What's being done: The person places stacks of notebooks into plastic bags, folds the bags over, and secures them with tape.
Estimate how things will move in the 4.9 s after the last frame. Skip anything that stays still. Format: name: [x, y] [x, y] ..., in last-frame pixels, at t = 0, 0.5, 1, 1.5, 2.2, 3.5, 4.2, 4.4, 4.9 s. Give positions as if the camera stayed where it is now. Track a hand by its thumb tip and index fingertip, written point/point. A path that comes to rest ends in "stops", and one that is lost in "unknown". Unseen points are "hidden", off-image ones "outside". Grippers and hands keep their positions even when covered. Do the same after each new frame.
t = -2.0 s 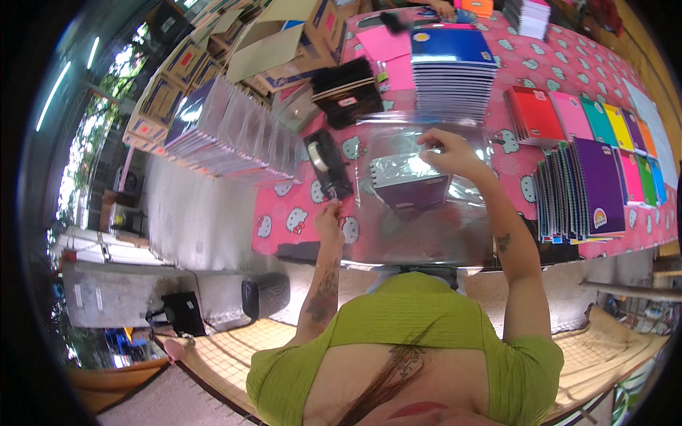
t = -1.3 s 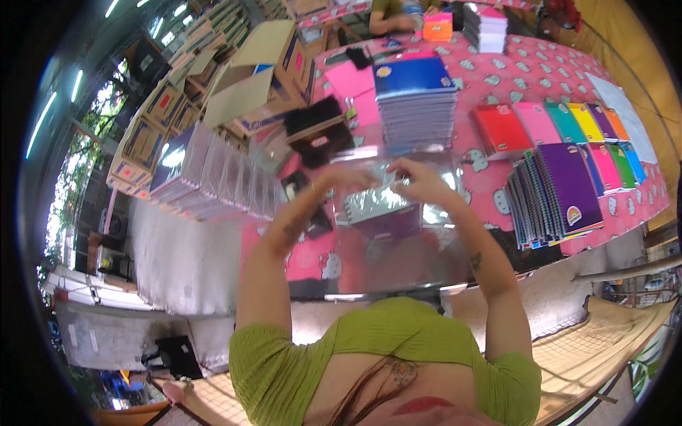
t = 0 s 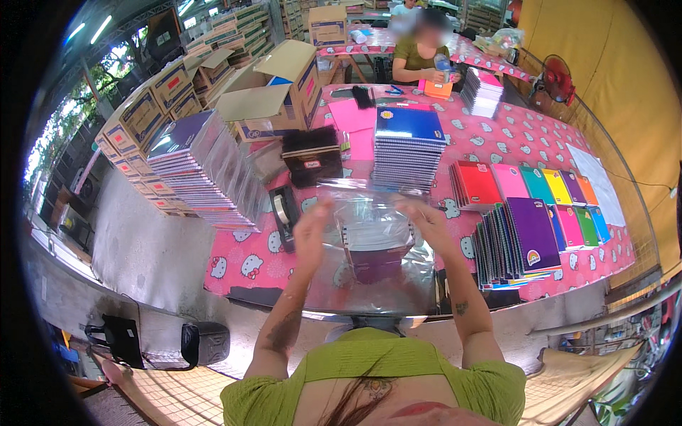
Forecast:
plastic-wrapped notebook stack with purple cover: [375, 247] [362, 252] [360, 250] [362, 252] [370, 256] [376, 246] stops
left hand: [331, 214]/[326, 200] [286, 234]/[286, 235] [311, 224]/[315, 217] [332, 219]/[337, 213] [389, 217]/[372, 173] [366, 208]/[362, 201] [361, 219]/[365, 212] [363, 217]/[367, 211] [366, 245]/[366, 219]
right hand: [406, 215]/[400, 201] [356, 235]/[358, 213] [347, 237]/[350, 217] [367, 247]/[371, 221] [385, 259]/[378, 234] [381, 212]/[376, 193] [372, 203]/[369, 193] [372, 201]/[371, 189] [386, 248]/[381, 215]

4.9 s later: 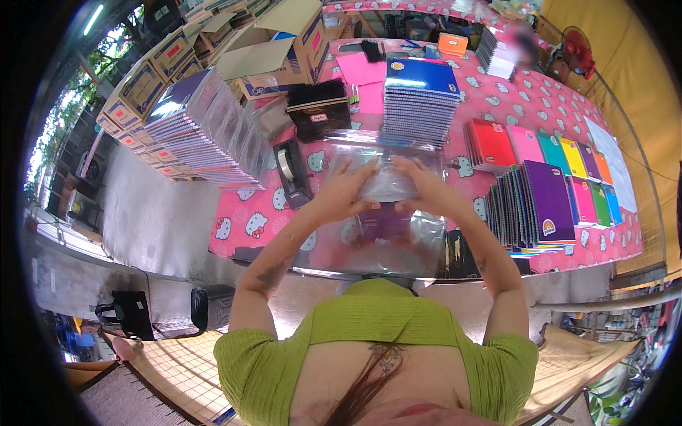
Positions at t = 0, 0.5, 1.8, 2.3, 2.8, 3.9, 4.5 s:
plastic-wrapped notebook stack with purple cover: [386, 202] [383, 203] [383, 198] [383, 197] [386, 196] [163, 73] [174, 81]
left hand: [377, 200]/[377, 172] [380, 187]/[370, 175] [291, 205]/[292, 208] [288, 211]/[287, 213] [379, 166]/[373, 159] [150, 87]/[129, 107] [174, 103]/[165, 102]
right hand: [398, 204]/[394, 168] [393, 185]/[394, 170] [397, 175]/[395, 162] [393, 175]/[393, 160] [397, 176]/[397, 159] [375, 162]/[373, 145] [544, 208]/[551, 194]

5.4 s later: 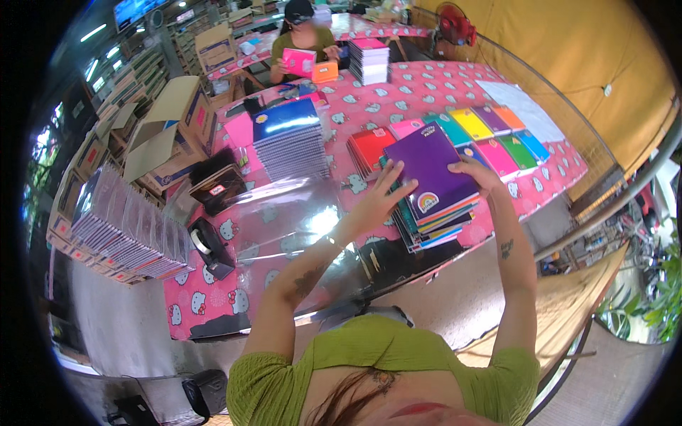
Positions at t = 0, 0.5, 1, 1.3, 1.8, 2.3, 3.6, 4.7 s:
spiral notebook stack with purple and blue covers: [432, 176] [273, 222] [198, 301] [195, 304] [193, 299] [195, 303] [293, 250] [298, 249]
clear plastic bag: [293, 240] [293, 240] [293, 240] [293, 240] [293, 240] [293, 240] [291, 260] [285, 255]
left hand: [392, 205]/[414, 184] [269, 262]/[244, 235] [212, 323]/[192, 310] [206, 323]/[183, 308] [208, 310]/[170, 284] [201, 314]/[176, 296] [269, 314]/[269, 307] [267, 216]/[265, 216]
right hand: [451, 165]/[443, 160] [322, 210]/[310, 188] [214, 310]/[205, 273] [208, 312]/[199, 275] [214, 315]/[203, 279] [211, 314]/[196, 274] [334, 303]/[329, 298] [276, 293]/[275, 270]

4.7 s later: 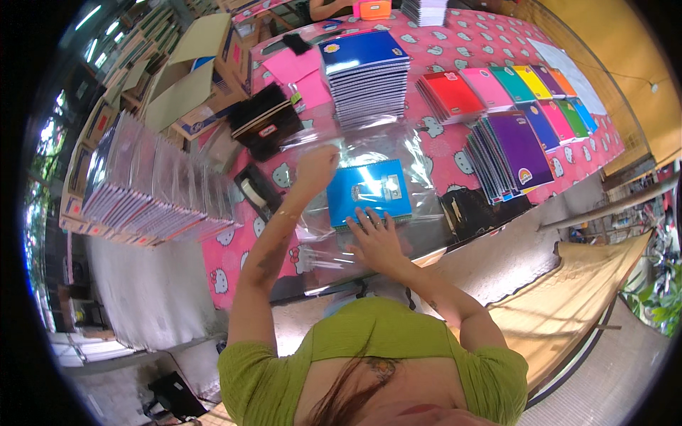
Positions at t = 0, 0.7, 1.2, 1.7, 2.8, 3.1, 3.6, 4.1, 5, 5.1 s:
clear plastic bag: [364, 202] [365, 197] [362, 198] [365, 203] [360, 199] [365, 197] [356, 201] [366, 199] [389, 202] [382, 200]
left hand: [338, 157]/[334, 157] [371, 152]/[371, 148] [352, 145]/[352, 135] [360, 170]/[358, 159] [366, 206]/[366, 193] [365, 211]/[358, 196] [267, 217]/[267, 216] [337, 204]/[335, 209] [346, 211]/[342, 198] [324, 203]/[323, 192]
right hand: [351, 246]/[350, 219] [351, 246]/[349, 221] [354, 246]/[350, 221] [353, 242]/[350, 216] [409, 184]/[415, 158] [391, 227]/[382, 198] [390, 226]/[378, 201] [387, 227]/[378, 204] [372, 129]/[375, 146] [378, 127]/[376, 148]

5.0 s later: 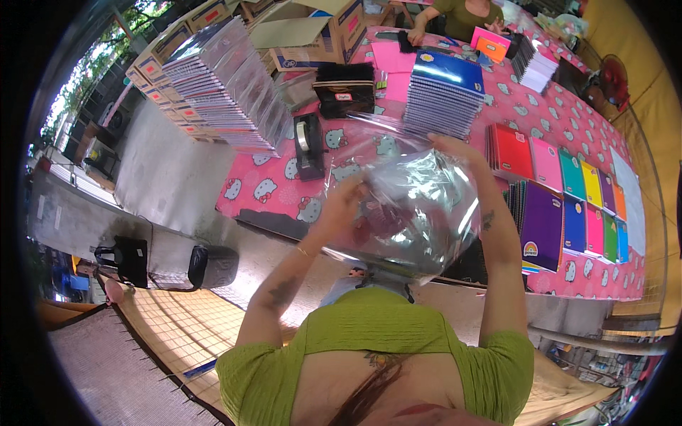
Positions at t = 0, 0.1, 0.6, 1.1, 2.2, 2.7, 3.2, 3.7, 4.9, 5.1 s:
spiral notebook stack with purple and blue covers: [400, 192] [391, 179] [382, 179] [374, 169] [386, 172] stops
clear plastic bag: [405, 208] [400, 203] [386, 198] [375, 187] [390, 180] [392, 180] [393, 176] [395, 179] [387, 169] [389, 172]
left hand: [365, 190]/[368, 178] [352, 175]/[357, 166] [303, 159]/[304, 160] [338, 149]/[342, 142] [351, 142]/[355, 136] [359, 140]/[363, 136] [364, 142]/[368, 138] [383, 146]/[387, 140] [379, 123]/[379, 126] [382, 118]/[380, 111]
right hand: [425, 139]/[421, 157] [430, 140]/[421, 158] [408, 162]/[407, 143] [353, 166]/[355, 144] [423, 158]/[421, 137] [424, 143]/[404, 138] [428, 158]/[425, 147] [442, 129]/[446, 112] [389, 125]/[386, 117] [391, 136]/[385, 122]

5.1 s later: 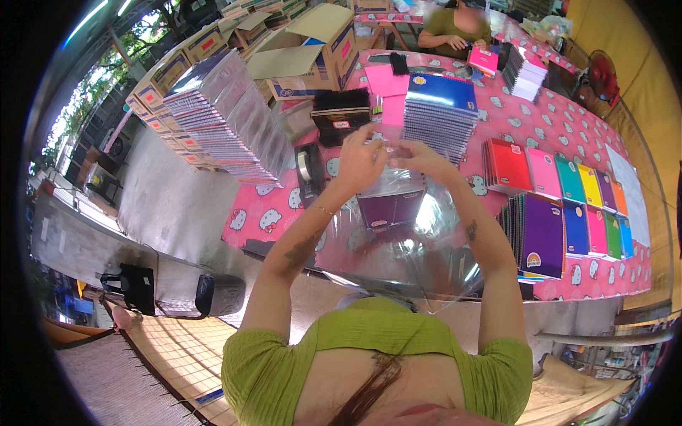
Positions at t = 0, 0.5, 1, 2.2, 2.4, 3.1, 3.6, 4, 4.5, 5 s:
spiral notebook stack with purple and blue covers: [390, 197] [395, 194] [390, 193] [388, 196] [391, 193] [398, 193] [391, 146] [400, 210] [383, 217] [372, 212]
clear plastic bag: [392, 197] [396, 197] [392, 193] [389, 196] [391, 195] [401, 196] [394, 151] [403, 210] [390, 216] [382, 213]
left hand: [383, 144]/[381, 137] [380, 204]/[383, 171] [382, 181]/[376, 154] [298, 192]/[292, 193] [371, 166]/[368, 158] [407, 199]/[397, 167] [366, 189]/[348, 160] [375, 210]/[362, 175] [310, 189]/[311, 190] [315, 190]/[314, 185]
right hand: [392, 162]/[386, 147] [410, 202]/[402, 173] [403, 178]/[400, 163] [400, 171]/[400, 163] [402, 172]/[402, 162] [431, 186]/[436, 176] [421, 198]/[421, 177] [425, 208]/[431, 185] [379, 198]/[384, 180] [369, 194]/[375, 175]

